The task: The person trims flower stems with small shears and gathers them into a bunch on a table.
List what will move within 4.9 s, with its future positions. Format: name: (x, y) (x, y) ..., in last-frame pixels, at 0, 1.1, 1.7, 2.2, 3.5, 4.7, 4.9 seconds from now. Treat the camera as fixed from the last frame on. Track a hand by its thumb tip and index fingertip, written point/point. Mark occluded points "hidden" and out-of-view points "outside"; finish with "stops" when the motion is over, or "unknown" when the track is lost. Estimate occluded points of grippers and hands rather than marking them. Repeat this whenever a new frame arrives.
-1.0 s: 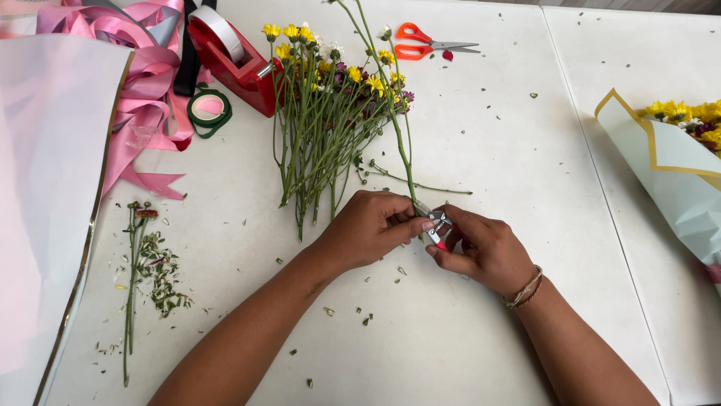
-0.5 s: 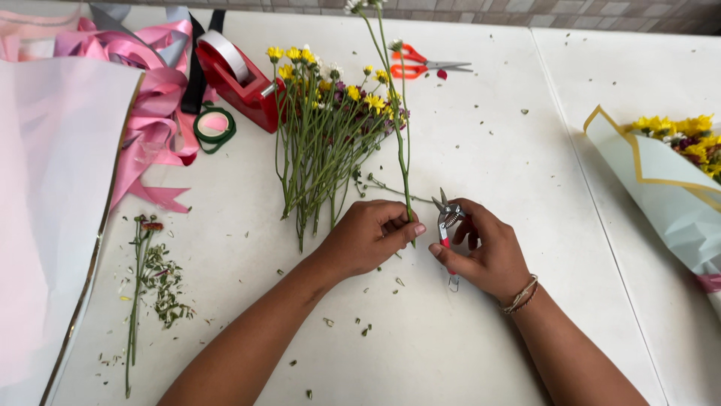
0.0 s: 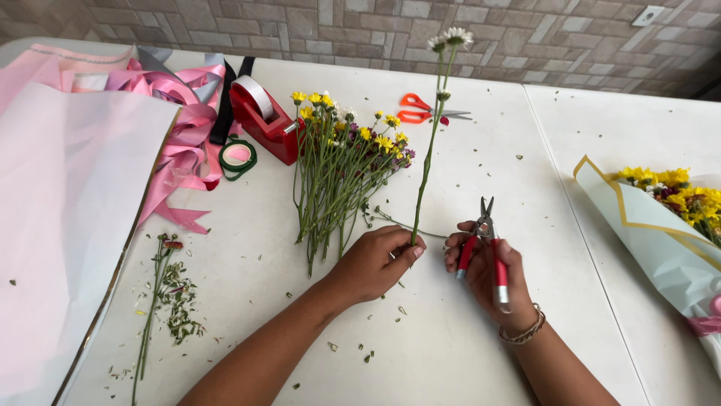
small red-handled shears: (484, 237) (458, 248) (465, 248) (463, 246) (470, 224) (477, 237) (515, 234)
long white-flowered stem: (428, 158) (436, 169) (478, 179) (473, 182) (362, 136) hidden hidden
left hand: (416, 249)/(419, 249) (425, 259)/(427, 271) (435, 278)/(435, 284) (436, 285)/(437, 285) (335, 214)/(325, 239) (350, 218)/(308, 193) (341, 202)/(286, 166)
right hand: (502, 242)/(460, 225) (436, 282)/(456, 229) (442, 274)/(469, 230) (442, 273)/(465, 234) (451, 252)/(481, 214) (466, 249)/(497, 221) (494, 240)/(527, 223)

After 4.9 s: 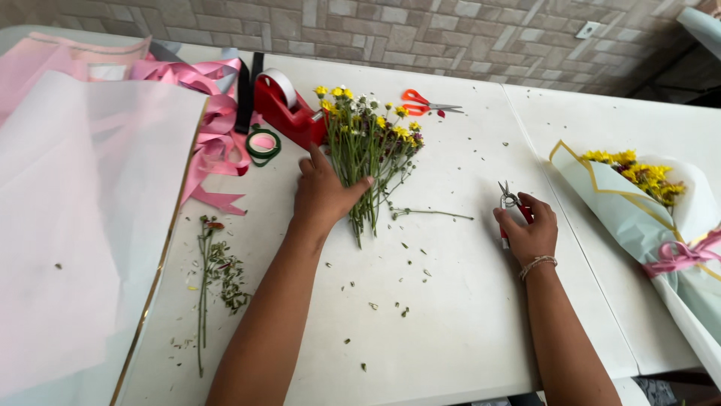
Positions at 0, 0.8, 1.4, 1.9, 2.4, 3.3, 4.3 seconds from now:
small red-handled shears: (510, 205) (497, 213) (496, 215) (483, 201) (239, 233) (463, 157) (467, 158)
bunch of yellow and purple flowers: (364, 149) (362, 151) (362, 151) (362, 151) (362, 151) (362, 151) (360, 134)
thin green stem cutting with buds: (434, 212) (432, 285) (285, 291) (263, 267) stops
left hand: (375, 178)/(317, 150) (405, 266)/(410, 271) (269, 270)/(272, 271) (389, 336)/(389, 330) (408, 398)/(373, 381) (352, 177)/(317, 180) (366, 187)/(330, 158)
right hand: (494, 211)/(519, 196) (477, 224)/(492, 201) (471, 241)/(505, 208) (472, 227)/(492, 195) (245, 262)/(260, 215) (446, 167)/(476, 161) (414, 217)/(425, 190)

